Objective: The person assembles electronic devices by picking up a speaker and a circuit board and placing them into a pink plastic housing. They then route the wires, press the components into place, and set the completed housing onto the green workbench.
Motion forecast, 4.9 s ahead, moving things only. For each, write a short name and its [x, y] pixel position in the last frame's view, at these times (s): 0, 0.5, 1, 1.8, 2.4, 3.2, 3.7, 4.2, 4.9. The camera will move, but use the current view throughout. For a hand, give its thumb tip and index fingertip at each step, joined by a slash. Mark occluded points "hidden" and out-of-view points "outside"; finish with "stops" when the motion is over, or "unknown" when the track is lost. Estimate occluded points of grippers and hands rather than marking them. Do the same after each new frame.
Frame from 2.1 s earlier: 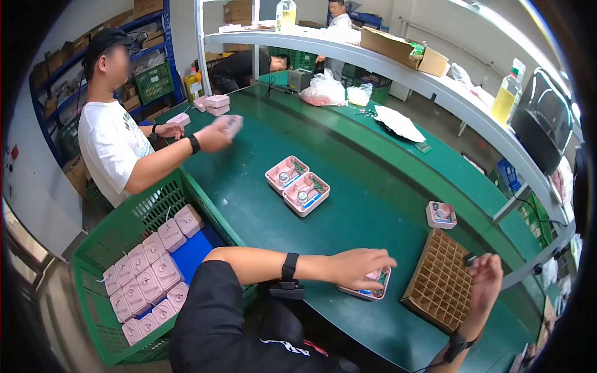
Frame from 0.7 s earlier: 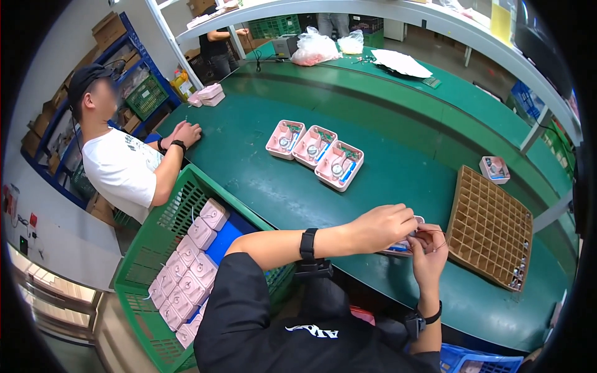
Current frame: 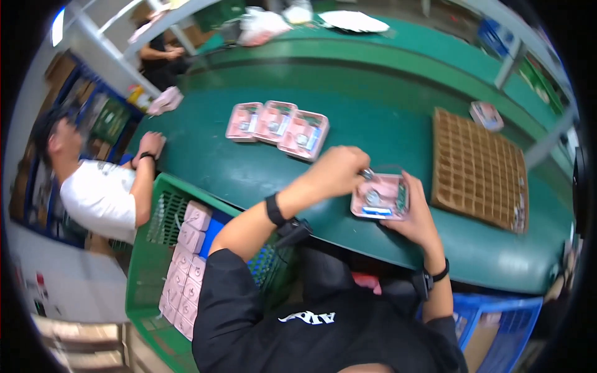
pink plastic housing: [380, 197] [385, 208] [383, 207] [388, 200] [385, 194] stops
small round metal speaker with wires: [368, 173] [376, 191] [375, 193] [380, 184] [384, 176] hidden hidden [382, 175] [385, 176]
left hand: [366, 180]/[364, 171] [370, 196]/[368, 187] [368, 197]/[369, 190] [383, 213]/[390, 205] [375, 223]/[386, 209] [394, 198]/[392, 191] [393, 194]/[392, 191] [383, 221]/[385, 210] [373, 219]/[377, 210]
right hand: [388, 226]/[408, 174] [385, 234]/[414, 187] [382, 231]/[412, 186] [409, 219]/[406, 212] [405, 210]/[401, 205] [403, 193]/[401, 192] [402, 195]/[399, 188] [404, 199]/[402, 195] [401, 213]/[402, 208]

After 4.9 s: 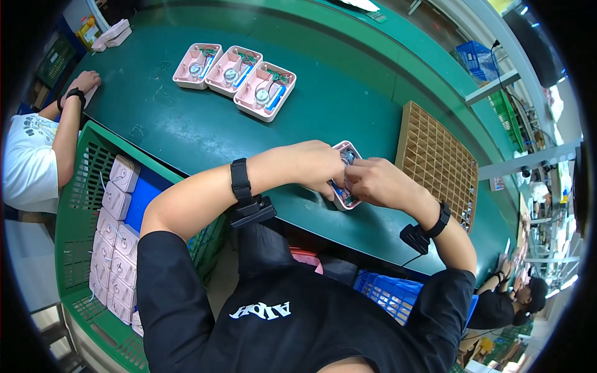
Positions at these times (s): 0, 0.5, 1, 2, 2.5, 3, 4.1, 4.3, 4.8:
pink plastic housing: [344, 175] [339, 180] [365, 183] [366, 142] [408, 72] stops
pink plastic housing: [265, 90] [265, 90] [265, 90] [265, 90] [265, 90] [324, 144] [342, 144] [337, 147] [336, 147]
small round metal speaker with wires: [347, 155] [350, 159] [349, 160] [344, 126] hidden hidden hidden hidden hidden
left hand: [327, 199]/[332, 189] [331, 204]/[333, 194] [346, 153]/[345, 145] [331, 133]/[332, 116] [294, 113]/[292, 95] [326, 168]/[339, 167] [348, 167]/[352, 167] [349, 170]/[353, 165] [368, 211]/[383, 191]
right hand: [358, 196]/[361, 191] [356, 201]/[355, 197] [348, 206]/[356, 169] [352, 168]/[360, 123] [453, 137]/[455, 142] [467, 164]/[468, 166] [484, 149]/[484, 143] [483, 143]/[484, 137] [425, 179]/[415, 166]

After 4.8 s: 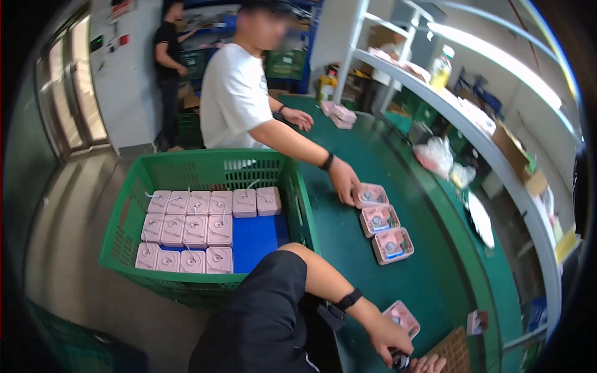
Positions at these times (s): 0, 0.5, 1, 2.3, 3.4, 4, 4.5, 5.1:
small round metal speaker with wires: [400, 360] [406, 343] [401, 333] [395, 312] [393, 313] hidden hidden hidden
left hand: [384, 366]/[402, 362] [394, 346]/[407, 339] [398, 334]/[407, 328] [390, 311]/[393, 306] [388, 310]/[392, 308] [382, 328]/[395, 324] [377, 329]/[398, 332] [382, 314]/[389, 325]
right hand: [435, 365]/[436, 354] [404, 357]/[423, 351] [390, 339]/[406, 334] [372, 340]/[396, 330] [373, 340]/[396, 329] [402, 343]/[405, 331] [411, 330]/[413, 327] [394, 334]/[399, 324]

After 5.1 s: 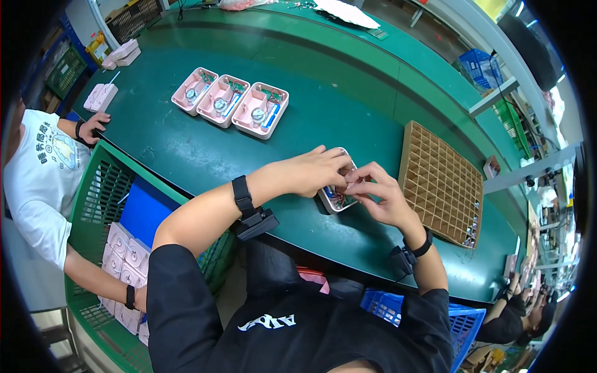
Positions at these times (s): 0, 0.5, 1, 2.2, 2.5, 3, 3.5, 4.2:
left hand: [321, 185]/[338, 189] [319, 184]/[336, 192] [322, 185]/[336, 191] [326, 181]/[342, 185] [326, 184]/[342, 187] [324, 181]/[340, 185] [318, 184]/[332, 185] [314, 181]/[325, 178]
right hand: [350, 201]/[345, 191] [350, 195]/[349, 189] [354, 173]/[355, 166] [350, 196]/[347, 190] [351, 201]/[349, 193] [350, 198]/[349, 191] [340, 195]/[338, 189] [331, 188]/[328, 180]

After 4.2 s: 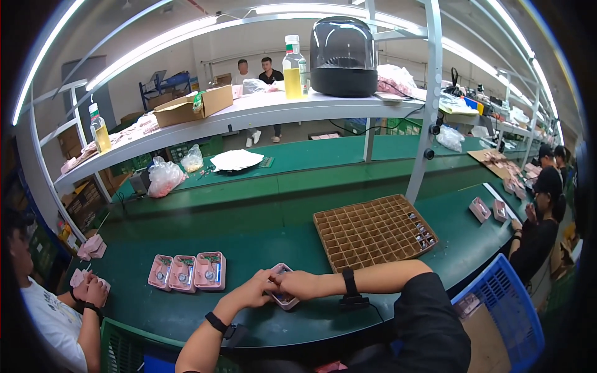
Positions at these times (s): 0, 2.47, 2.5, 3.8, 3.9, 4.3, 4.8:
pink plastic housing: [284, 286] [345, 203] stops
pink plastic housing: [210, 270] [294, 286] [293, 287] [281, 285] stops
left hand: [272, 299]/[279, 293] [301, 288]/[304, 280] [300, 285]/[301, 275] [280, 278]/[274, 266] [276, 274]/[270, 265] [280, 277]/[276, 272] [285, 280]/[280, 277]
right hand: [288, 297]/[283, 293] [399, 189]/[388, 181] [394, 185]/[384, 180] [285, 280]/[279, 259] [284, 276]/[281, 261] [285, 279]/[284, 266] [309, 294]/[303, 255]

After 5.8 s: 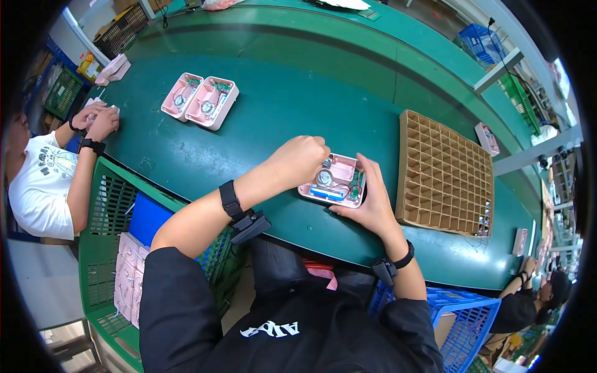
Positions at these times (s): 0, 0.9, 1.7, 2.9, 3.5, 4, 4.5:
pink plastic housing: [332, 180] [322, 197] [313, 175] [304, 177] [389, 163] [472, 100] [472, 100]
pink plastic housing: [212, 103] [212, 103] [212, 103] [212, 103] [212, 103] [234, 110] [329, 172]
small round metal speaker with wires: [326, 162] hidden [348, 150] [349, 146] hidden hidden hidden
left hand: [318, 165]/[316, 161] [332, 194]/[339, 181] [325, 193]/[333, 186] [331, 195]/[334, 189] [275, 138]/[266, 117] [259, 125]/[261, 107] [340, 195]/[354, 184]
right hand: [334, 209]/[359, 153] [355, 201]/[351, 196] [354, 183]/[352, 177] [358, 188]/[345, 187] [338, 165]/[331, 151] [484, 190]/[483, 190] [490, 192]/[487, 197]

